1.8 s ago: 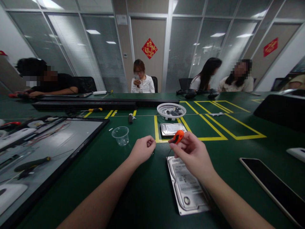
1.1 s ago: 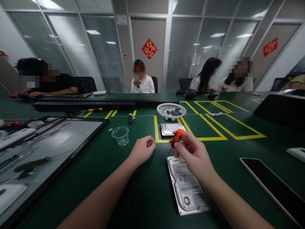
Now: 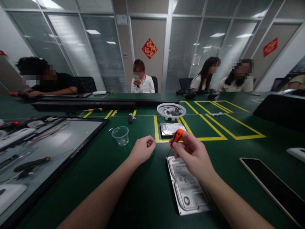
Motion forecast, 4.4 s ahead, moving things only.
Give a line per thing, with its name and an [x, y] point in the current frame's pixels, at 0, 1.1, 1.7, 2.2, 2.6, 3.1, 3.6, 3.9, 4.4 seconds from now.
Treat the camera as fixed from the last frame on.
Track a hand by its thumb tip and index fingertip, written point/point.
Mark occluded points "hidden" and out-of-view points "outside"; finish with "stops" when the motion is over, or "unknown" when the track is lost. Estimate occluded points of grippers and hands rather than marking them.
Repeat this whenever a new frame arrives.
right hand: [172, 143]/[174, 140] [172, 143]/[181, 142] [173, 143]/[176, 138] [171, 145]/[175, 138] [170, 145]/[176, 142] [171, 145]/[177, 142] [171, 144]/[176, 140] [170, 145]/[174, 143] [170, 144]/[176, 143]

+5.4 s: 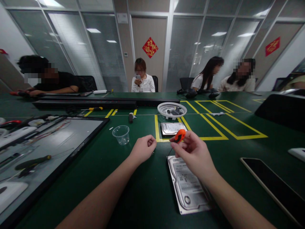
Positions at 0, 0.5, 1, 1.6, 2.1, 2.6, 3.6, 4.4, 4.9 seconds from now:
right hand: [171, 144]/[179, 143] [172, 144]/[177, 142] [171, 144]/[174, 141] [170, 144]/[176, 141] [170, 144]/[177, 142] [171, 144]/[179, 143] [172, 144]/[181, 143] [174, 141]/[175, 136] [173, 143]/[174, 138]

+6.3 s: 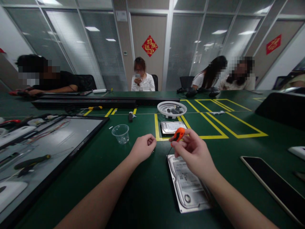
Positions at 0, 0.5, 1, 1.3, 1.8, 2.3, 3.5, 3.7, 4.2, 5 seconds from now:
right hand: [172, 143]/[176, 138] [173, 142]/[176, 136] [171, 142]/[176, 137] [171, 143]/[179, 143] [170, 144]/[176, 141] [171, 144]/[176, 142] [170, 143]/[174, 139] [171, 142]/[173, 139] stops

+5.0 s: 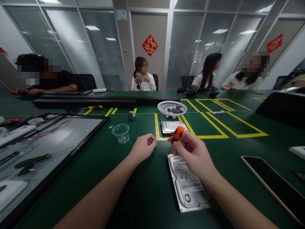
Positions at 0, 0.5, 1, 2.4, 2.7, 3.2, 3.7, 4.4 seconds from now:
right hand: [172, 142]/[172, 139] [172, 142]/[173, 138] [172, 142]/[174, 137] [176, 138]/[182, 133] [182, 135]/[180, 124] [185, 135]/[182, 127] [183, 136]/[180, 125] [179, 137]/[177, 124]

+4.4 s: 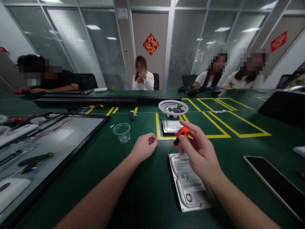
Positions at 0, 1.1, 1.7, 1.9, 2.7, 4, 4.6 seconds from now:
orange and black screwdriver: [179, 137] [172, 135] [175, 135] stops
left hand: [157, 140]/[158, 143] [158, 140]/[158, 142] [158, 139]/[158, 144] [158, 139]/[157, 143] [175, 119]/[169, 122] [178, 125]/[175, 124] [179, 127]/[180, 127]
right hand: [180, 137]/[179, 123] [164, 134]/[168, 136] [168, 136]/[173, 135] [168, 135]/[169, 133] [162, 137]/[173, 129] [172, 134]/[169, 125] [174, 135]/[172, 130]

